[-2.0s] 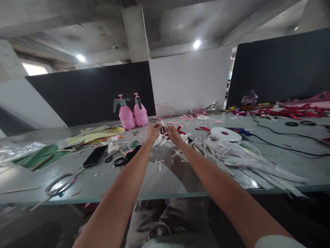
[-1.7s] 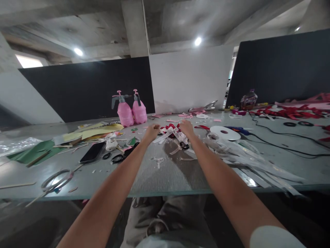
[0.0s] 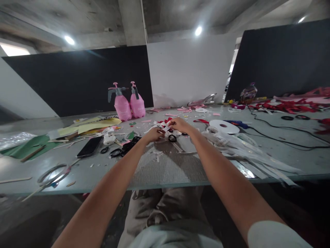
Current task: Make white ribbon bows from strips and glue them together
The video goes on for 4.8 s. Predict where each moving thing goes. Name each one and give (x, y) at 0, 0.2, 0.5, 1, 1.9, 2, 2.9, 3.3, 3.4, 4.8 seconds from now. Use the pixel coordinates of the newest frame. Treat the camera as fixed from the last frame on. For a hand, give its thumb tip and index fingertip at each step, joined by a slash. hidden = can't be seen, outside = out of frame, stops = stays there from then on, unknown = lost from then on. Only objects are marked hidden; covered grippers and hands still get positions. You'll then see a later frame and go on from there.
white ribbon bow with black hair tie: (173, 136) (173, 136) (173, 136) (168, 136) (156, 129) (156, 128) (156, 120) hidden hidden hidden
right hand: (170, 127)/(168, 128) (174, 128)/(170, 129) (170, 126)/(167, 127) (168, 127)/(165, 127) (162, 128)/(161, 128) (163, 127)/(161, 128) (163, 119)/(163, 120) (174, 129)/(173, 124) (174, 132)/(171, 127) (192, 128)/(195, 129)

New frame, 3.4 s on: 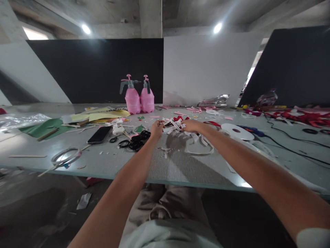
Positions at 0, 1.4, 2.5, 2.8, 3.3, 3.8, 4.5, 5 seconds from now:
white ribbon strip: (207, 144) (208, 140) (202, 137) (183, 129) (175, 126) (172, 126) (179, 119) (177, 117)
left hand: (163, 123)/(165, 122) (167, 126)/(169, 126) (160, 122)/(161, 119) (168, 123)/(171, 119) (176, 126)/(173, 130) (172, 126)/(171, 126) (166, 120)/(168, 118) (157, 116)/(158, 117)
right hand: (183, 130)/(180, 125) (203, 128)/(206, 130) (184, 114)/(194, 121) (175, 119)/(178, 125) (175, 124)/(177, 128) (174, 126)/(173, 128) (190, 117)/(189, 120) (197, 114)/(196, 115)

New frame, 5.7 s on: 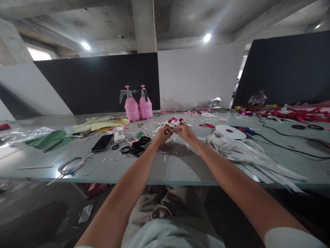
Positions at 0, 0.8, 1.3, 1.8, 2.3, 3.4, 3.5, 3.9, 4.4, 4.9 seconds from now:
white ribbon strip: (172, 130) (173, 125) (173, 128) (172, 132) (172, 136) stops
left hand: (173, 132)/(174, 128) (163, 127)/(164, 128) (167, 129)/(167, 129) (171, 132)/(172, 132) (171, 133)/(169, 134) (171, 136)/(172, 137) stops
right hand: (171, 129)/(173, 133) (182, 124)/(182, 126) (183, 120)/(182, 118) (171, 132)/(173, 136) (171, 135)/(170, 138) (172, 136)/(172, 139) stops

